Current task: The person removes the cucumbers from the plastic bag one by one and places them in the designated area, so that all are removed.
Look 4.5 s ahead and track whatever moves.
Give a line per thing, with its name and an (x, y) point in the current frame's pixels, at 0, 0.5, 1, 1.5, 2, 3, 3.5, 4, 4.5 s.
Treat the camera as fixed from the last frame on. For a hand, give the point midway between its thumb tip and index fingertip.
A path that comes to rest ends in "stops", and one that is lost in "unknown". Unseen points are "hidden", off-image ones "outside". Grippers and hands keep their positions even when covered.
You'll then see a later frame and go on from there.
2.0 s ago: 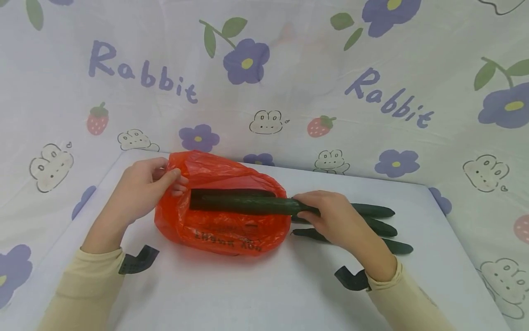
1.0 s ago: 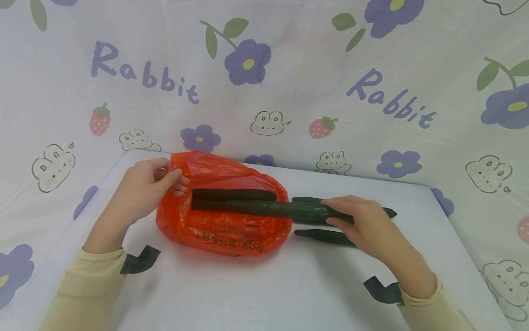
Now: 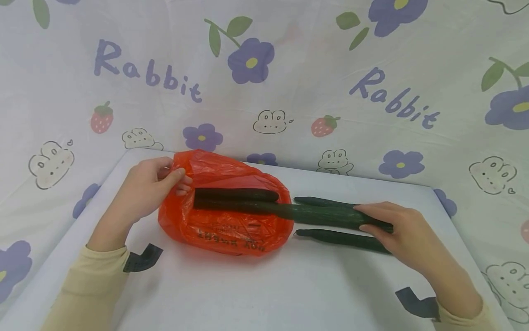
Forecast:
dark green cucumber: (324, 215) (336, 219) (350, 225) (358, 238) (354, 249) (350, 259) stops
right hand: (354, 215) (366, 220) (376, 227) (380, 238) (377, 247) (372, 256) (372, 255) (365, 239) (347, 217)

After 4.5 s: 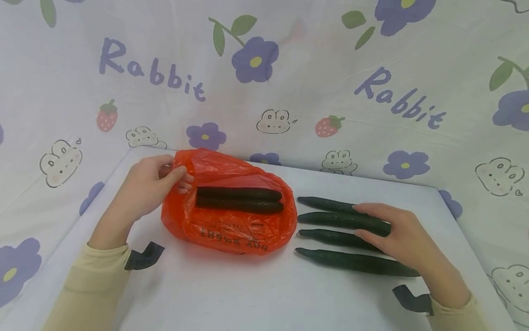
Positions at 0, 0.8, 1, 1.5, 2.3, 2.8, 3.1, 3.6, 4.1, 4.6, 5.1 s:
right hand: (351, 218) (325, 196) (319, 193) (301, 190) (278, 195) (267, 197) (262, 198) (258, 201) (260, 203) stops

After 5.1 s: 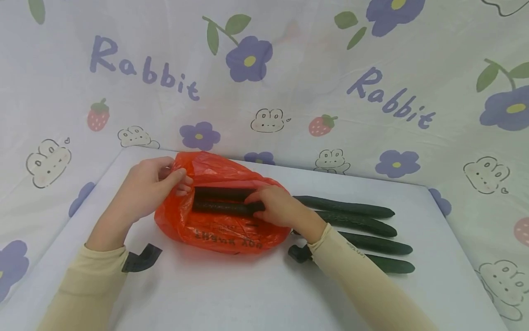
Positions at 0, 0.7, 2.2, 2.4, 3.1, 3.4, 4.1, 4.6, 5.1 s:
dark green cucumber: (233, 209) (232, 208) (237, 196) (239, 197) (253, 198) (259, 199) (283, 205) (307, 212) (328, 218)
right hand: (255, 206) (254, 207) (272, 197) (276, 198) (290, 201) (296, 202) (316, 205) (338, 212) (361, 221)

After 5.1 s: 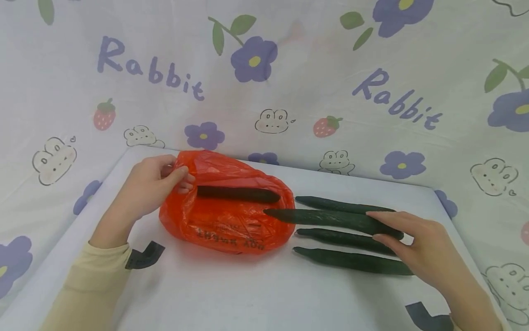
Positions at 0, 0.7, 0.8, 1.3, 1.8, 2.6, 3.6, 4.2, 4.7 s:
dark green cucumber: (333, 219) (354, 236) (355, 240) (356, 259) (354, 268) (355, 278) (357, 270) (348, 275) (348, 275)
right hand: (366, 223) (386, 239) (389, 243) (388, 257) (382, 268) (382, 275) (383, 271) (373, 242) (350, 216)

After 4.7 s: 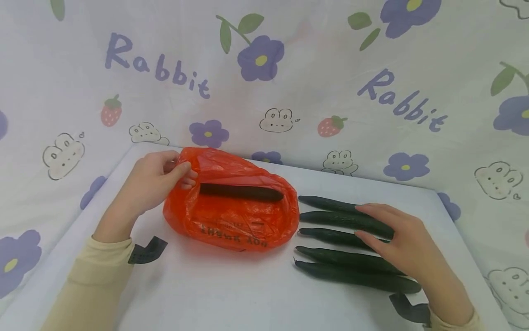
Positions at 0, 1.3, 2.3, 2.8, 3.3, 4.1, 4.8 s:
left hand: (203, 169) (211, 169) (212, 167) (214, 170) (217, 173) stops
right hand: (352, 218) (285, 190) (262, 195) (261, 192) (261, 191) (262, 191) (264, 186)

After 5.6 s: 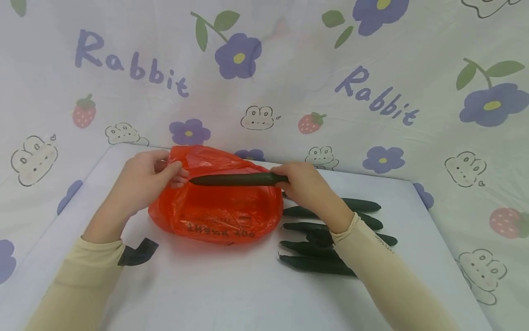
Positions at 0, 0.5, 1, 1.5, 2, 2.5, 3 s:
dark green cucumber: (240, 179) (264, 178) (292, 172) (320, 168) (325, 173) (323, 183) (324, 189)
right hand: (276, 181) (297, 177) (321, 172) (344, 170) (346, 175) (344, 183) (343, 189)

